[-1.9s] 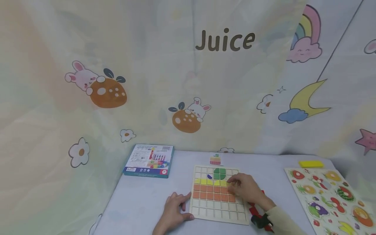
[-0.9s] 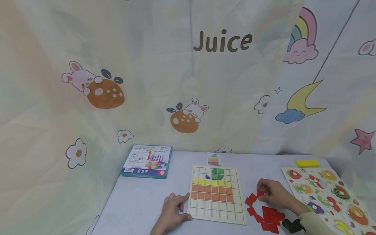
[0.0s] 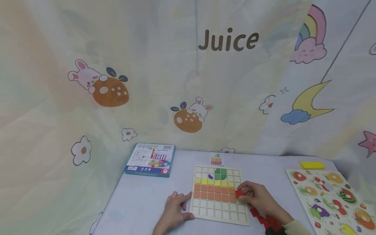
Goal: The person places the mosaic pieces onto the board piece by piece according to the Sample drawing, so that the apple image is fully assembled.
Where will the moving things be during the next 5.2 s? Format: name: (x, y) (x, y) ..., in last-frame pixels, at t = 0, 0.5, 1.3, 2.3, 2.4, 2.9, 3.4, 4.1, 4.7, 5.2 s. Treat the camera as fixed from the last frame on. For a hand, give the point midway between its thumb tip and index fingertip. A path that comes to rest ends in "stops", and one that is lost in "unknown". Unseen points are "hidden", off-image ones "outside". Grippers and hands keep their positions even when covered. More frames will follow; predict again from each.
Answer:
red square mosaic tile: (239, 193) (233, 203) (233, 207) (233, 207) (233, 207) (233, 207) (233, 207) (233, 207) (233, 207) hidden
red square mosaic tile: (256, 198) (256, 198) (256, 198) (256, 198) (256, 198) (256, 201) (256, 196) (238, 204) (234, 200) (231, 205)
right hand: (240, 196) (234, 207) (234, 210) (260, 201) (260, 202) (259, 204) (254, 199) (239, 207) (236, 202) (233, 207)

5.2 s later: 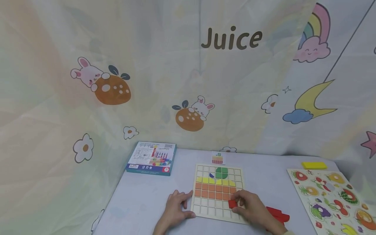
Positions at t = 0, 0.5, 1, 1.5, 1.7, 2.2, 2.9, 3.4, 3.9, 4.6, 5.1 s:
red square mosaic tile: hidden hidden hidden (216, 208) (206, 208) (201, 210) (203, 209) (200, 209) (205, 206) (206, 201) (204, 200)
red square mosaic tile: (232, 204) (232, 204) (230, 200) (211, 197) (202, 199) (197, 202) stops
right hand: (234, 206) (233, 208) (230, 202) (211, 199) (202, 200) (197, 205) (200, 205) (197, 204) (203, 201) (207, 199) (205, 202)

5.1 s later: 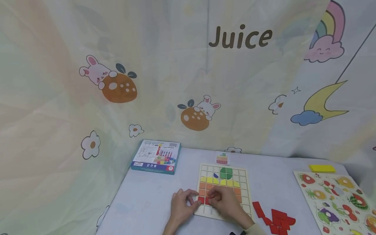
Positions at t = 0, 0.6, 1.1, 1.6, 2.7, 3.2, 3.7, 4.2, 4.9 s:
red square mosaic tile: (256, 205) (256, 205) (256, 205) (256, 206) (240, 193) (227, 195) (217, 202) stops
right hand: (209, 202) (209, 203) (245, 201) (256, 210) (239, 195) (227, 197) (217, 205) stops

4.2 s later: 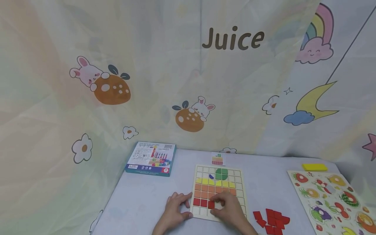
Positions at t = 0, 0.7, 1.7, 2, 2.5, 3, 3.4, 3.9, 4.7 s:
red square mosaic tile: (257, 215) (257, 215) (257, 216) (257, 213) (239, 204) (225, 206) (218, 206) stops
right hand: (211, 207) (213, 207) (258, 218) (255, 213) (238, 206) (224, 208) (218, 209) (219, 208) (235, 204)

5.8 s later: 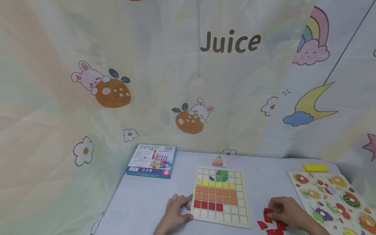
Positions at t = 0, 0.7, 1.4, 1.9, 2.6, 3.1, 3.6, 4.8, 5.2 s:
red square mosaic tile: (269, 211) (251, 205) (233, 206) (227, 208) stops
red square mosaic tile: (268, 219) (268, 219) (268, 219) (268, 219) (268, 219) (268, 219) (268, 219) (242, 208) (236, 208)
right hand: (270, 214) (251, 206) (233, 209) (229, 212) (231, 210) (271, 207) (274, 216) (243, 210) (237, 211)

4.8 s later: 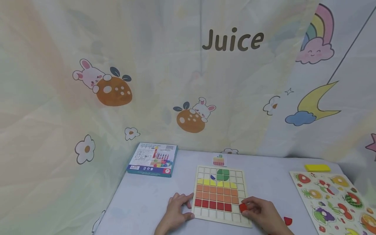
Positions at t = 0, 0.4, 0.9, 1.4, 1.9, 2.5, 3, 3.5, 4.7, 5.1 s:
red square mosaic tile: (243, 208) (237, 208) stops
red quarter-circle mosaic tile: hidden hidden hidden hidden (262, 223) (261, 216) (256, 212) (253, 208) (254, 210) (254, 203)
right hand: (244, 209) (238, 210) (238, 209) (243, 209) (263, 220) (260, 219) (258, 210) (255, 212) (254, 214) (253, 206)

